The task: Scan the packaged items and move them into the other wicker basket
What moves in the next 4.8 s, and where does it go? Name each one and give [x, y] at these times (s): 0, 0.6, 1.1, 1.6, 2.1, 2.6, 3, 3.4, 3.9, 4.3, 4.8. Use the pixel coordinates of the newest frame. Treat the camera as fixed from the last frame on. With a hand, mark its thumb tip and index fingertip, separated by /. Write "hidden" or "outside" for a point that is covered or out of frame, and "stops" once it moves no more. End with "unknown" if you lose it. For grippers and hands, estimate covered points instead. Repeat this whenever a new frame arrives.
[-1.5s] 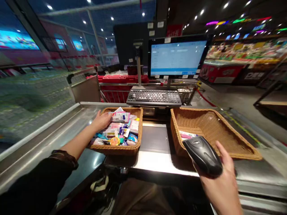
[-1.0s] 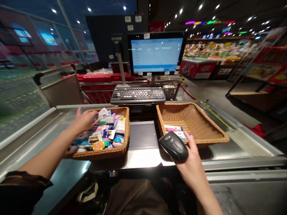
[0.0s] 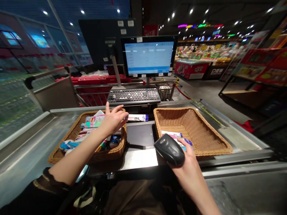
black handheld barcode scanner: [170, 150] [158, 142] [159, 142] [212, 150] [221, 152] [218, 150] [211, 150] [185, 147] [168, 146] [166, 147] [141, 141]
slim white package with purple end: [135, 118] [140, 120] [142, 121] [177, 121] [174, 128] [170, 128] [170, 131] stops
slim green and pink package: [91, 125] [91, 125] [91, 125] [91, 125] [91, 125] [91, 125] [91, 125] [91, 125] [91, 126] [93, 120] [119, 122]
left hand: [126, 119]/[129, 117] [130, 120]/[134, 118] [132, 121]/[136, 120] [168, 121]/[168, 122] [170, 125]/[171, 126] [171, 129]/[170, 128] [174, 124]/[175, 122] [126, 119]/[128, 116] [87, 128]/[94, 123] [88, 125]/[91, 119] [114, 126]/[117, 120]
right hand: [170, 157]/[168, 148] [166, 149]/[160, 137] [164, 148]/[161, 136] [207, 152]/[212, 143] [216, 153]/[219, 145] [213, 151]/[216, 144] [204, 152]/[211, 142] [179, 150]/[182, 142] [162, 150]/[166, 140] [161, 153]/[164, 140] [145, 147]/[141, 137]

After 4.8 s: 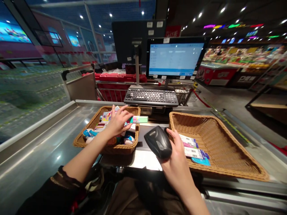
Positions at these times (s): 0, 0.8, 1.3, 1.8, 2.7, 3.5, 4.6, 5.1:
black handheld barcode scanner: [158, 142] [151, 145] [198, 149] [240, 171] [245, 174] [199, 161] [167, 145] [163, 145]
slim green and pink package: [137, 119] [140, 123] [175, 127] [185, 131] [182, 132] stops
long pink and blue printed package: [107, 116] [107, 116] [107, 116] [107, 116] [107, 116] [117, 116] [142, 122] [143, 124]
left hand: [131, 123]/[134, 117] [133, 126]/[138, 120] [171, 129]/[175, 125] [187, 131]/[186, 129] [185, 127]/[185, 126] [112, 118]/[116, 115] [135, 121]/[143, 116] [136, 124]/[144, 118]
right hand: [162, 150]/[159, 138] [156, 155]/[152, 141] [197, 156]/[201, 145] [238, 174]/[237, 164] [239, 175]/[244, 166] [190, 164]/[201, 149] [172, 152]/[171, 140] [169, 154]/[167, 145]

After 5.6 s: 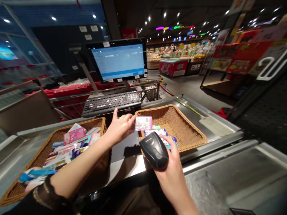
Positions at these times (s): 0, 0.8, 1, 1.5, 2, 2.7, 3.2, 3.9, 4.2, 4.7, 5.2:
black handheld barcode scanner: [154, 150] [190, 150] [188, 150] [179, 149] [142, 154] [130, 157] [130, 156] [121, 152] [121, 151] [126, 151] [129, 152]
long pink and blue printed package: [139, 124] [160, 128] [159, 129] [157, 132] stops
bright pink flat packet: [74, 135] [74, 135] [74, 135] [74, 135] [75, 135] [77, 136] [84, 128] [103, 136] [102, 136] [107, 134] [109, 131]
left hand: [131, 129]/[135, 119] [158, 134]/[159, 127] [157, 137]/[159, 127] [150, 124]/[153, 118] [90, 134]/[93, 128] [72, 142]/[78, 134] [81, 135]/[82, 123] [97, 143]/[104, 128] [96, 142]/[102, 128] [101, 139]/[107, 127] [102, 137]/[109, 125]
right hand: [155, 156]/[154, 143] [187, 154]/[192, 141] [185, 154]/[191, 140] [175, 152]/[179, 139] [140, 160]/[140, 148] [128, 163]/[127, 153] [132, 163]/[130, 152] [126, 159]/[124, 150] [126, 158]/[124, 149] [131, 158]/[128, 148] [133, 161]/[130, 144]

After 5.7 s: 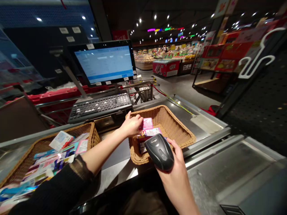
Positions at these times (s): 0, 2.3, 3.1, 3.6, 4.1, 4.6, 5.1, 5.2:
black handheld barcode scanner: [160, 152] [142, 160] [106, 164] [102, 168] [102, 169] [103, 168] [158, 148] [168, 146]
bright pink flat packet: [145, 124] [159, 127] stops
small packet with white barcode card: [61, 141] [62, 140] [77, 140] [80, 140] [79, 141] [78, 140] [141, 122] [150, 122]
left hand: [141, 131]/[142, 122] [67, 144]/[61, 135] [80, 148]/[81, 127] [83, 148]/[82, 127] [83, 148]/[83, 128] [83, 148]/[83, 127] [137, 132]/[140, 116] [146, 131]/[149, 116]
right hand: [158, 156]/[159, 144] [137, 165]/[143, 149] [114, 172]/[109, 161] [113, 177]/[106, 164] [114, 178]/[106, 164] [113, 176]/[106, 164] [158, 154]/[160, 141] [168, 151]/[169, 140]

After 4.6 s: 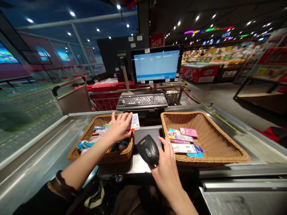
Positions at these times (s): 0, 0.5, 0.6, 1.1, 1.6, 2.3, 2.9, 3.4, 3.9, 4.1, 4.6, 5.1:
black handheld barcode scanner: [148, 150] [202, 151] [215, 152] [232, 157] [230, 157] [192, 156] [185, 153] [177, 145] [168, 143] [165, 145] stops
small packet with white barcode card: [134, 122] [173, 123] [181, 125] [184, 130] [185, 130] stops
pale purple notepad pack: [123, 123] [123, 123] [123, 123] hidden hidden hidden [124, 124] [139, 117] [150, 123] stops
left hand: [130, 130]/[132, 113] [174, 130]/[179, 116] [182, 132]/[186, 118] [188, 136]/[189, 128] [190, 134]/[190, 128] [124, 122]/[124, 119] [123, 125]/[119, 123] [136, 122]/[136, 109] [147, 129]/[148, 115] stops
right hand: [156, 159]/[151, 148] [202, 156]/[205, 144] [214, 157]/[215, 147] [230, 160]/[230, 153] [229, 161]/[227, 153] [188, 160]/[189, 151] [182, 158]/[183, 149] [176, 151]/[176, 143] [169, 150]/[169, 140] stops

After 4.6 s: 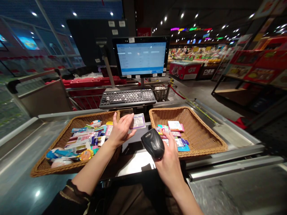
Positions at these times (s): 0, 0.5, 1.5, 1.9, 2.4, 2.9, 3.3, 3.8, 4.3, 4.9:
black handheld barcode scanner: [153, 144] [153, 144] [193, 146] [203, 148] [203, 149] [177, 150] [157, 155] [150, 156] [147, 158] [148, 155]
pale purple notepad pack: [138, 121] [137, 122] [178, 121] [182, 124] [180, 123] [177, 125] stops
pale pink notepad pack: [109, 130] [109, 130] [109, 130] [109, 130] [109, 130] [109, 130] [109, 130] [112, 127] [116, 128] [119, 128]
left hand: [135, 128]/[135, 113] [135, 129]/[135, 113] [172, 127]/[174, 114] [178, 127]/[177, 121] [178, 125]/[176, 121] [135, 119]/[136, 115] [109, 135]/[112, 124] [111, 135]/[112, 123] [120, 130]/[115, 122] [114, 135]/[119, 123]
right hand: [157, 151]/[155, 139] [157, 151]/[155, 139] [191, 151]/[195, 140] [203, 153]/[206, 142] [203, 152]/[206, 142] [175, 156]/[175, 144] [159, 162]/[156, 147] [153, 164]/[150, 153] [150, 165]/[147, 152] [152, 163]/[149, 148]

